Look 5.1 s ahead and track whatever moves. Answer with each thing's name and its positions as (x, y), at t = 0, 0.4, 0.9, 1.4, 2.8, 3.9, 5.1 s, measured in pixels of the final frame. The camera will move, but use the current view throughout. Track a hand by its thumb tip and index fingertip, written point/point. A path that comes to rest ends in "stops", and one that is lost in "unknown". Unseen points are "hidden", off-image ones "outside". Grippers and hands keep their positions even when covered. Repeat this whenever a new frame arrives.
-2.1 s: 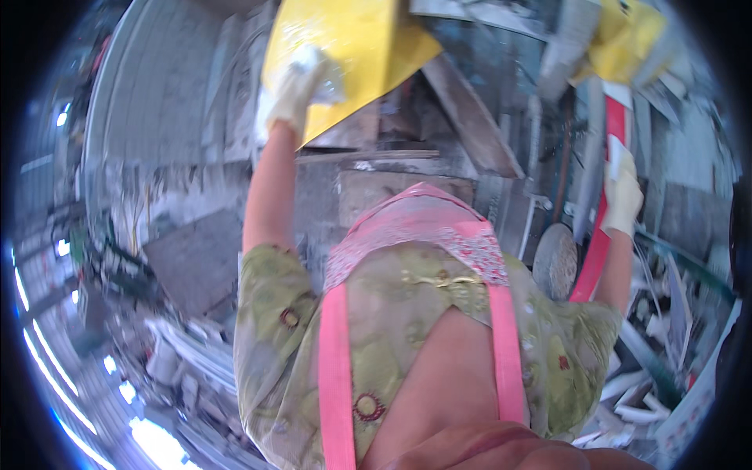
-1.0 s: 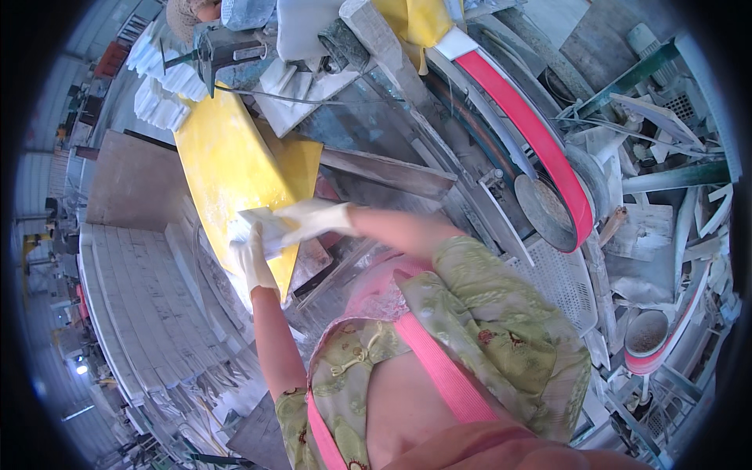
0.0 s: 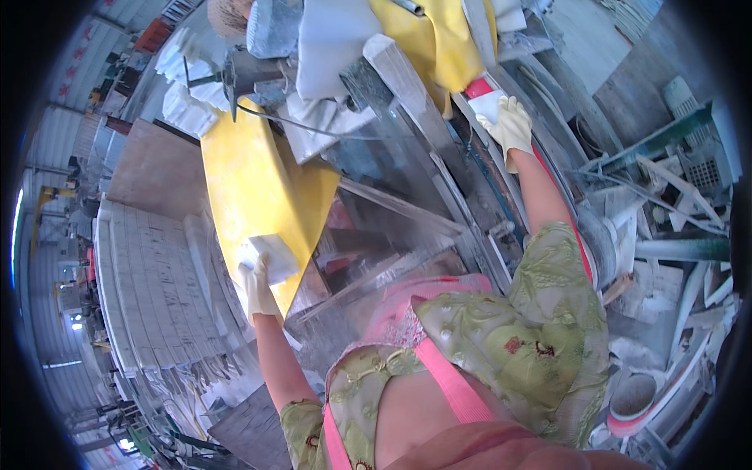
stack of white marble tiles: (269, 258) (271, 257) (270, 255) (271, 247) (273, 248) (277, 271) (229, 269)
square white marble tile: (488, 107) (520, 152) (532, 124) (283, 233) hidden hidden hidden
left hand: (264, 253)/(250, 251) (262, 249)/(254, 247) (278, 241)/(265, 252) (274, 236)/(262, 246) (290, 263)/(271, 238) (259, 290)/(242, 283) (214, 272)/(235, 268)
right hand: (480, 118)/(505, 99) (527, 178)/(528, 145) (522, 129)/(523, 122) (283, 233)/(284, 222) (291, 221)/(288, 212) (261, 252)/(264, 240) (255, 218)/(257, 198)

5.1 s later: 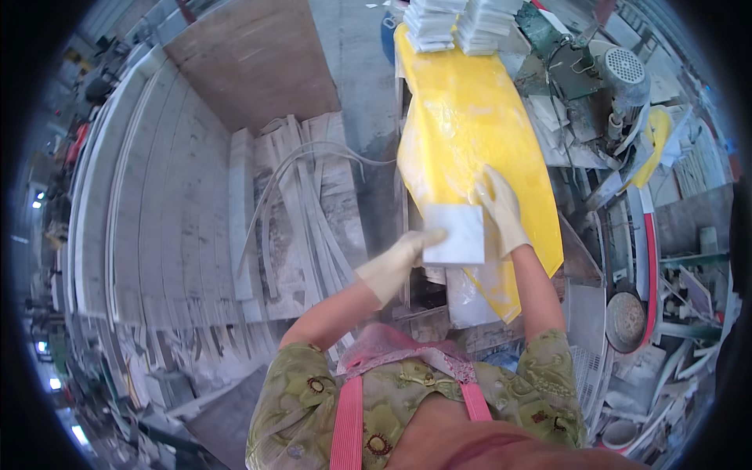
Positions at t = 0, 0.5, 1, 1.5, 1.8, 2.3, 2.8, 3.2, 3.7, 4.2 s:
stack of white marble tiles: (454, 234) outside outside outside outside outside outside outside outside outside
left hand: (450, 230)/(453, 235) outside outside outside outside outside outside outside (420, 13)/(429, 14) (362, 201)/(367, 223)
right hand: (478, 186)/(485, 166) (454, 182)/(464, 159) (452, 187)/(461, 163) (453, 188)/(463, 164) (453, 187)/(462, 165) (454, 185)/(463, 162) (456, 184)/(463, 163) (455, 184)/(463, 162) (455, 181)/(463, 160) (446, 173)/(459, 155)

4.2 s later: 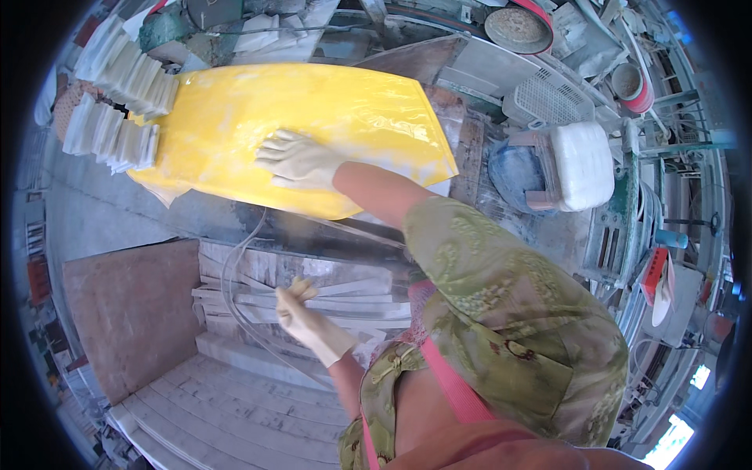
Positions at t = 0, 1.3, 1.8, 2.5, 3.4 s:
left hand: (277, 287)/(301, 287) (436, 108)/(419, 99) (392, 68)/(388, 45) (422, 24)/(416, 11) (517, 80)/(480, 68)
right hand: (275, 182)/(261, 163) (447, 17)/(427, 25) (420, 23)/(389, 33) outside outside

